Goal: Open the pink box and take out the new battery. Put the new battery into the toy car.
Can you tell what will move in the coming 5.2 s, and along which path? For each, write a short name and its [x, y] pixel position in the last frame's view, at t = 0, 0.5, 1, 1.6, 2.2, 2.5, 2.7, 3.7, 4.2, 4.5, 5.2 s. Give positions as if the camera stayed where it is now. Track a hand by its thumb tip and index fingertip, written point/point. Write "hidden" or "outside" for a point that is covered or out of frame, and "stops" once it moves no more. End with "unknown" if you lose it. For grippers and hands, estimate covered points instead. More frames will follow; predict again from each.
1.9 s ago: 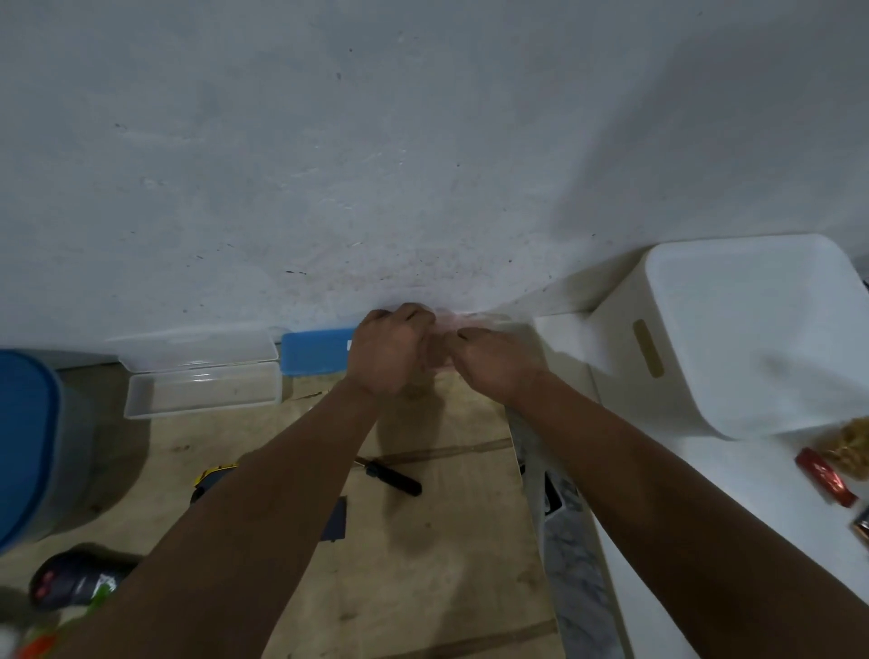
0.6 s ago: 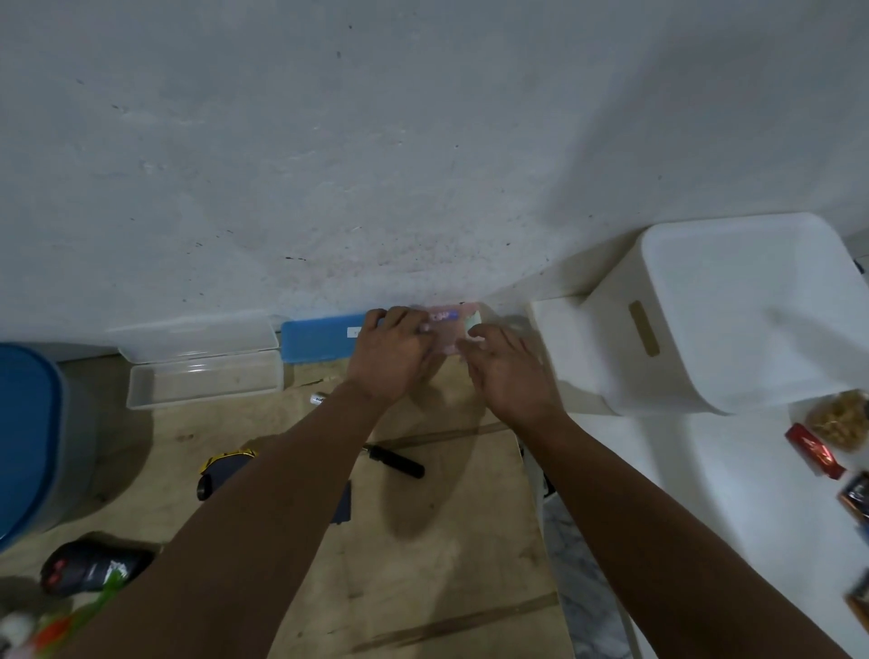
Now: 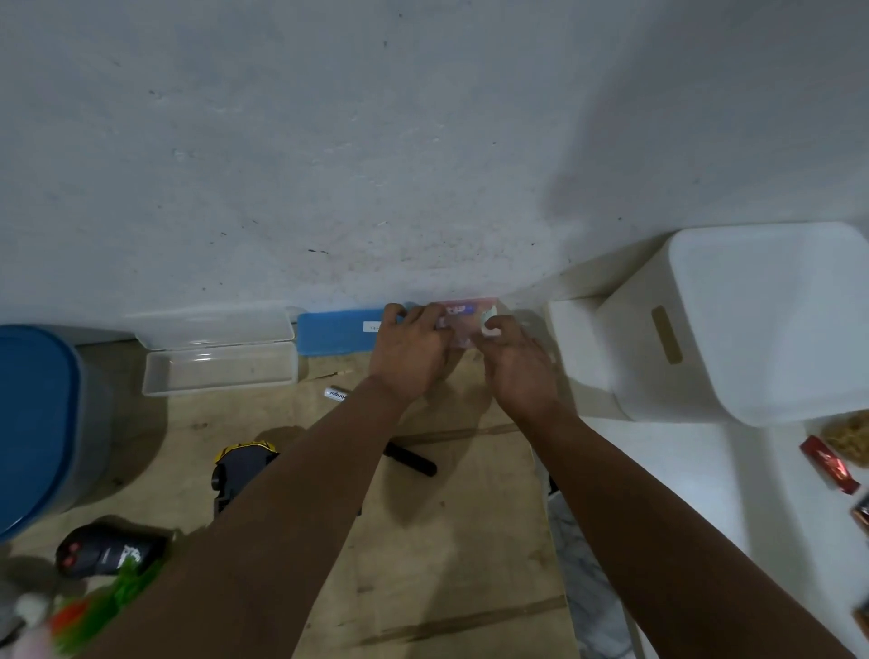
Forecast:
yellow toy car with black underside: [244, 472] [244, 472] [244, 472] [259, 506] [175, 501] [123, 533] [129, 531] [240, 467] [266, 421] [240, 439] [163, 498]
white AA battery: [335, 394] [335, 394] [335, 394] [329, 395] [259, 471] [111, 507] [102, 512] [218, 470] [197, 471] [184, 471] [154, 472]
blue and white AA battery: hidden hidden [392, 376] [392, 376] [392, 376] [392, 376] [392, 376] [392, 376] [392, 376] [395, 372] [301, 401]
left hand: [453, 345]/[443, 337] [414, 348]/[411, 320] [258, 420]/[238, 383] [280, 512]/[229, 460] [195, 486]/[201, 463] [2, 480]/[157, 472] [3, 494]/[139, 478] [199, 437]/[253, 426] [273, 403]/[267, 386] [250, 420]/[238, 404] [89, 460]/[194, 452]
right hand: [492, 358]/[476, 342] [492, 376]/[474, 337] [414, 378]/[396, 362] [335, 400]/[339, 394] [224, 447]/[239, 436] [112, 501]/[145, 482] [99, 507]/[131, 494] [219, 498]/[256, 434] [401, 383]/[397, 376] [397, 377]/[399, 371] [300, 417]/[290, 392]

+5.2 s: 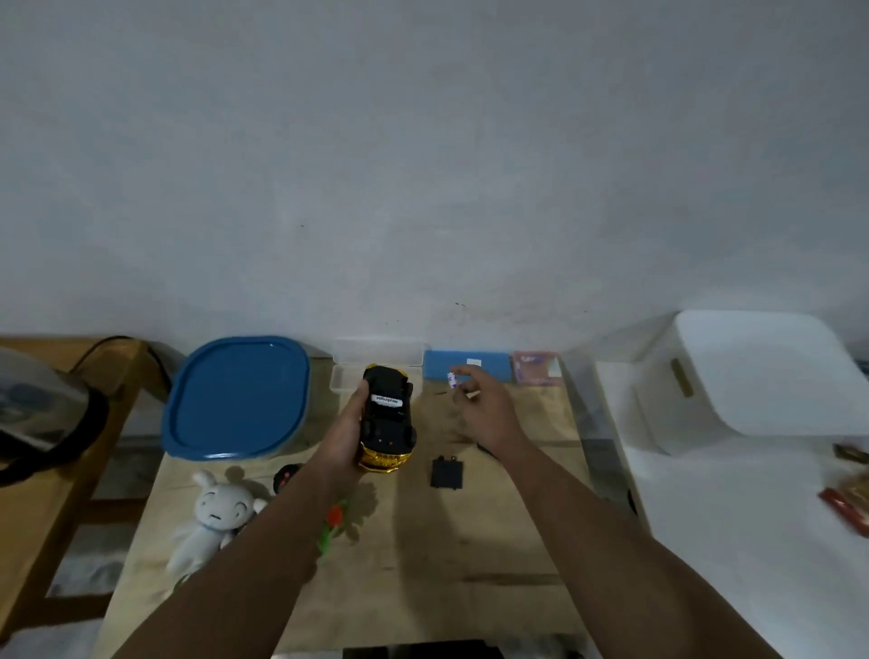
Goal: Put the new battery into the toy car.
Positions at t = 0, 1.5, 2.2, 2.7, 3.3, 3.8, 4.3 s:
yellow toy car with black underside: [387, 417] [377, 405] [409, 374] [400, 380] [331, 377] [307, 397] [312, 407]
white AA battery: [387, 401] [378, 389] [409, 362] [400, 368] [329, 360] [306, 375] [307, 386]
blue and white AA battery: [454, 380] [378, 399] [409, 371] [400, 376] [332, 371] [306, 386] [306, 397]
white AA battery: [481, 384] [481, 384] [481, 384] [474, 402] [391, 360] [301, 407] [298, 416]
left hand: [368, 384]/[404, 395] [357, 375]/[391, 380] [390, 355]/[414, 353] [380, 359]/[406, 358] [301, 352]/[343, 343] [272, 370]/[324, 364] [280, 380]/[327, 378]
right hand: [453, 389]/[449, 375] [476, 447]/[478, 427] [491, 398]/[486, 383] [487, 411]/[469, 392] [392, 357]/[384, 338] [307, 414]/[306, 400] [310, 414]/[301, 404]

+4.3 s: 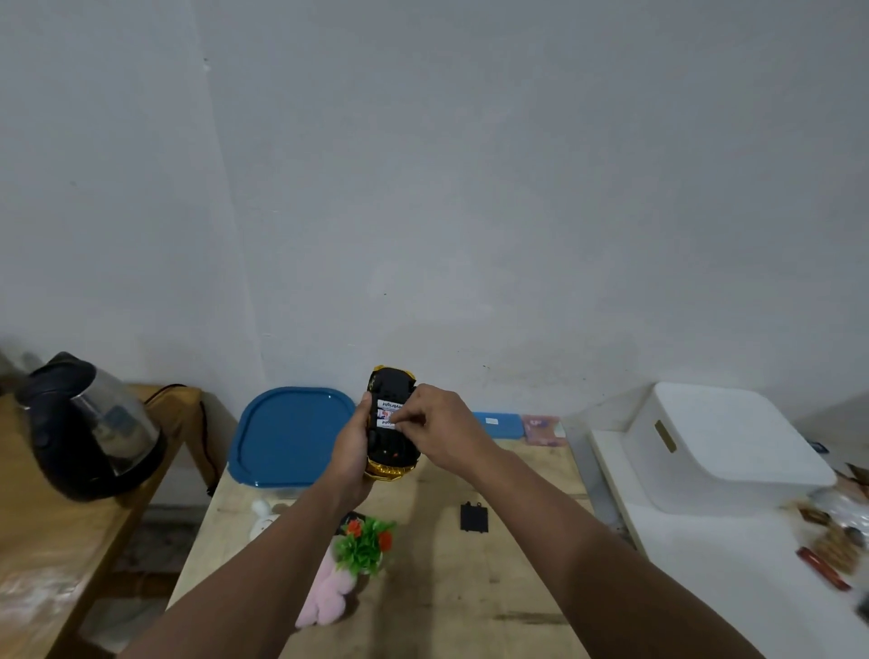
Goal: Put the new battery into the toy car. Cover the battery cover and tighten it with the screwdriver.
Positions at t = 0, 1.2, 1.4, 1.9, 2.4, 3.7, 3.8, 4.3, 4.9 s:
yellow toy car with black underside: [391, 423] [417, 459] [417, 456] [410, 457] [395, 451] [393, 442] [394, 441] [394, 447] [408, 460]
white AA battery: [388, 405] [417, 446] [416, 444] [410, 443] hidden hidden hidden hidden hidden
blue and white AA battery: [386, 414] [417, 453] [416, 452] [410, 453] hidden hidden hidden hidden hidden
white AA battery: [387, 424] [417, 463] [416, 461] [409, 462] [395, 456] hidden hidden hidden hidden
black battery cover: [474, 518] [472, 521] [472, 521] [471, 501] [404, 436] [397, 435] [397, 435] [396, 441] [409, 453]
left hand: [371, 397]/[401, 402] [400, 438]/[425, 446] [399, 437]/[425, 443] [394, 437]/[421, 438] [381, 424]/[415, 429] [379, 414]/[413, 422] [380, 411]/[415, 420] [397, 416]/[410, 420] [422, 450]/[421, 428]
right hand: [400, 420]/[390, 413] [474, 520]/[477, 505] [476, 522]/[478, 510] [483, 493]/[480, 493] [424, 420]/[422, 420] [418, 417]/[415, 417] [417, 417]/[413, 418] [412, 425]/[413, 423] [424, 441]/[435, 432]

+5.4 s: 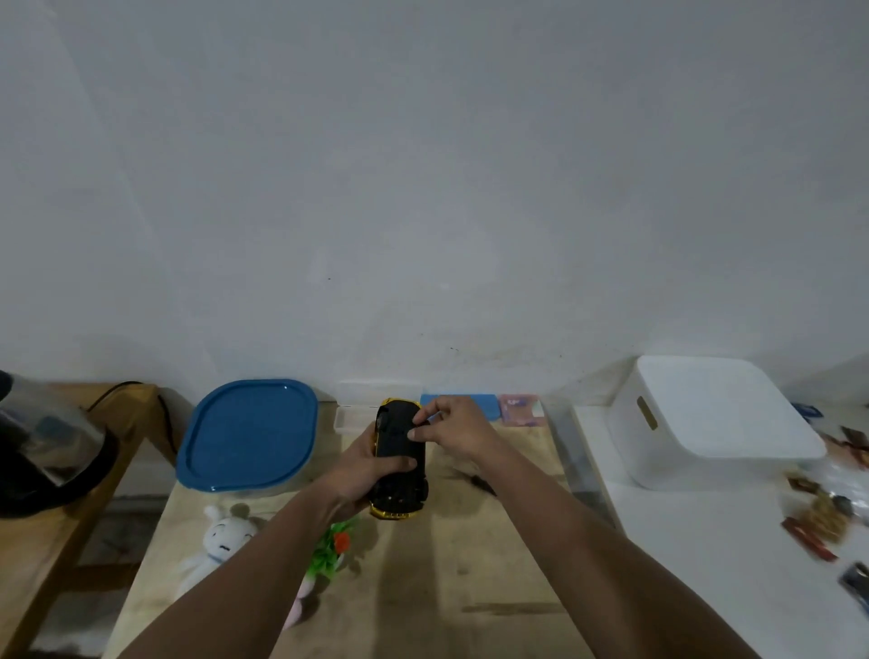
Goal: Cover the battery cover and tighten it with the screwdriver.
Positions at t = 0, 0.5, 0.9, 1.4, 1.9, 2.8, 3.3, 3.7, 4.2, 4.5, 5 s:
yellow toy car with black underside: [398, 458] [425, 444] [433, 440] [427, 451] [420, 458] [378, 466] [323, 457] [307, 464] [301, 471] stops
black battery cover: [398, 450] [425, 437] [431, 433] [429, 444] [420, 451] [378, 460] [324, 452] [308, 458] stops
black-handled screwdriver: [478, 482] [478, 482] [478, 482] [478, 482] [478, 482] [458, 453] [370, 439] [351, 453] [349, 451] [345, 455] [342, 448]
left hand: [417, 468]/[410, 428] [444, 455]/[434, 413] [448, 445]/[437, 411] [431, 437]/[425, 418] [419, 444]/[412, 429] [381, 447]/[371, 435] [315, 440]/[319, 422] [300, 444]/[303, 426] [303, 453]/[304, 422] stops
right hand: [407, 437]/[416, 425] [435, 424]/[439, 416] [441, 415]/[436, 411] [443, 431]/[430, 419] [479, 427]/[471, 420] [452, 454]/[447, 441] [375, 449]/[356, 434] [356, 462]/[335, 444] [356, 452]/[344, 440] [344, 466]/[341, 453] [338, 437]/[358, 454]

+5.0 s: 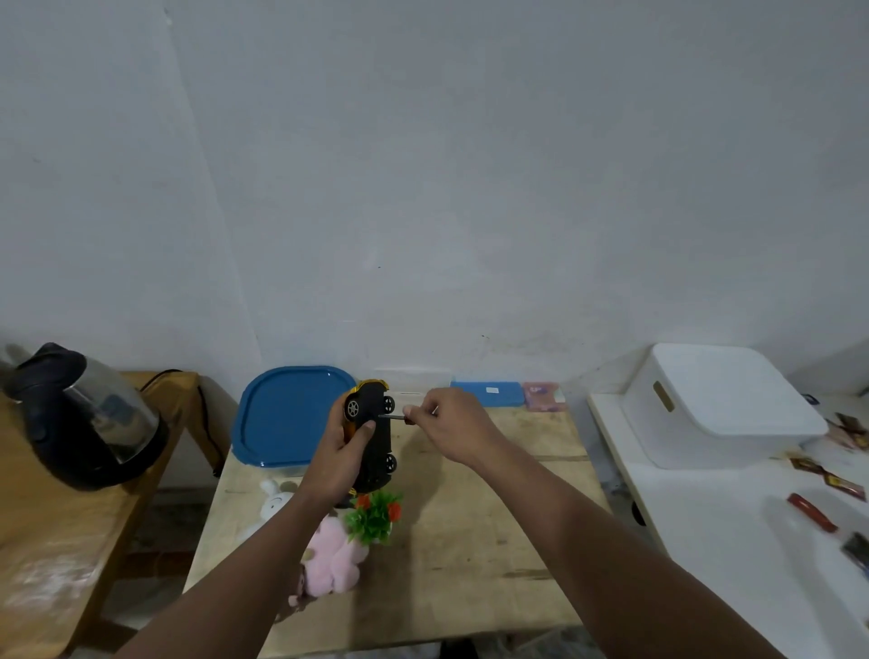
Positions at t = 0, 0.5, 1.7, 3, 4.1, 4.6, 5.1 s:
yellow toy car with black underside: [369, 438] [367, 438] [367, 433] [359, 432] [361, 424] [375, 428] [406, 417]
black battery cover: [377, 433] [376, 434] [372, 429] [367, 427] [367, 420] [382, 422] [412, 411]
black-handled screwdriver: [410, 417] [407, 419] [406, 408] [387, 402] [393, 399] [408, 395] [440, 391]
left hand: [370, 421]/[367, 392] [367, 422]/[364, 393] [363, 425]/[361, 393] [356, 423]/[355, 391] [357, 417]/[358, 383] [372, 421]/[371, 389] [405, 407]/[406, 379]
right hand: [406, 407]/[422, 423] [410, 409]/[426, 424] [408, 411]/[417, 407] [386, 388]/[405, 400] [387, 403]/[402, 399] [404, 400]/[414, 392] [436, 383]/[455, 399]

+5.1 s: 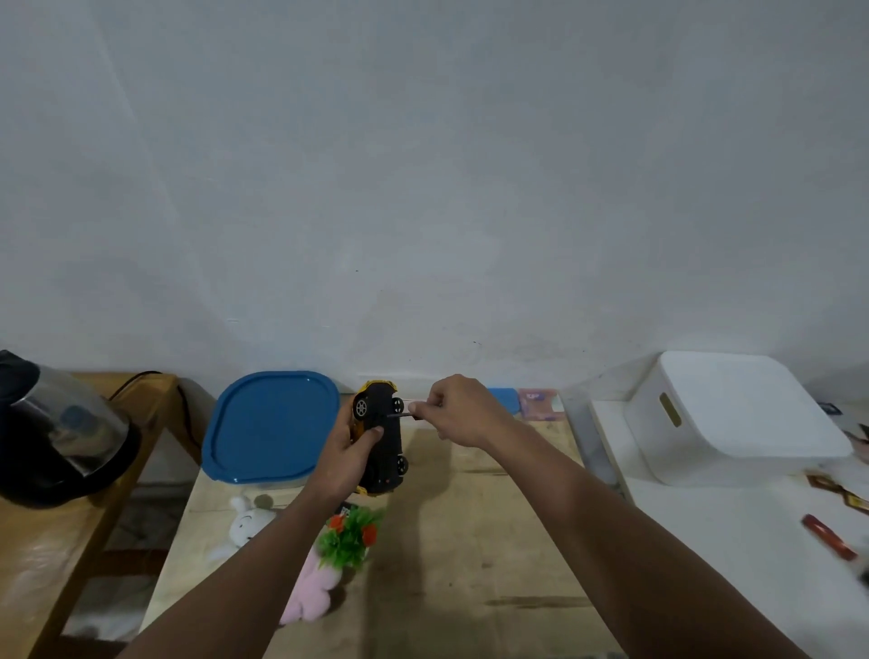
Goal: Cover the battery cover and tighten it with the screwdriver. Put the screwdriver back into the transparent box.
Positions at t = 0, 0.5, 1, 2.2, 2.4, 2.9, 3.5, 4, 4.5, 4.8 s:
yellow toy car with black underside: [379, 438] [403, 439] [394, 464] [443, 499] [440, 508] stops
black battery cover: [386, 432] [416, 428] [411, 449] hidden hidden hidden hidden hidden hidden hidden
black-handled screwdriver: [413, 414] [487, 448] [478, 477] [483, 437] [461, 420] [395, 410] [396, 414] hidden hidden hidden
transparent hinged box: [411, 393] [411, 393] [411, 393] [411, 393] [411, 393] [411, 393] [390, 398] [393, 402] [369, 394] [384, 399]
left hand: [379, 427]/[380, 396] [411, 423]/[404, 397] [406, 445]/[399, 423] [463, 471]/[432, 444] [413, 434]/[386, 412] [387, 431]/[355, 403] [387, 419]/[358, 400] [379, 428]/[357, 402] [364, 413]/[360, 405] [221, 442]/[202, 427]
right hand: [410, 403]/[432, 421] [487, 455]/[486, 453] [480, 480]/[484, 479] [480, 443]/[485, 442] [458, 424]/[461, 420] [408, 411]/[407, 411] [412, 398]/[408, 374] [417, 422]/[401, 411] [400, 406]/[385, 394] [300, 444]/[289, 421]

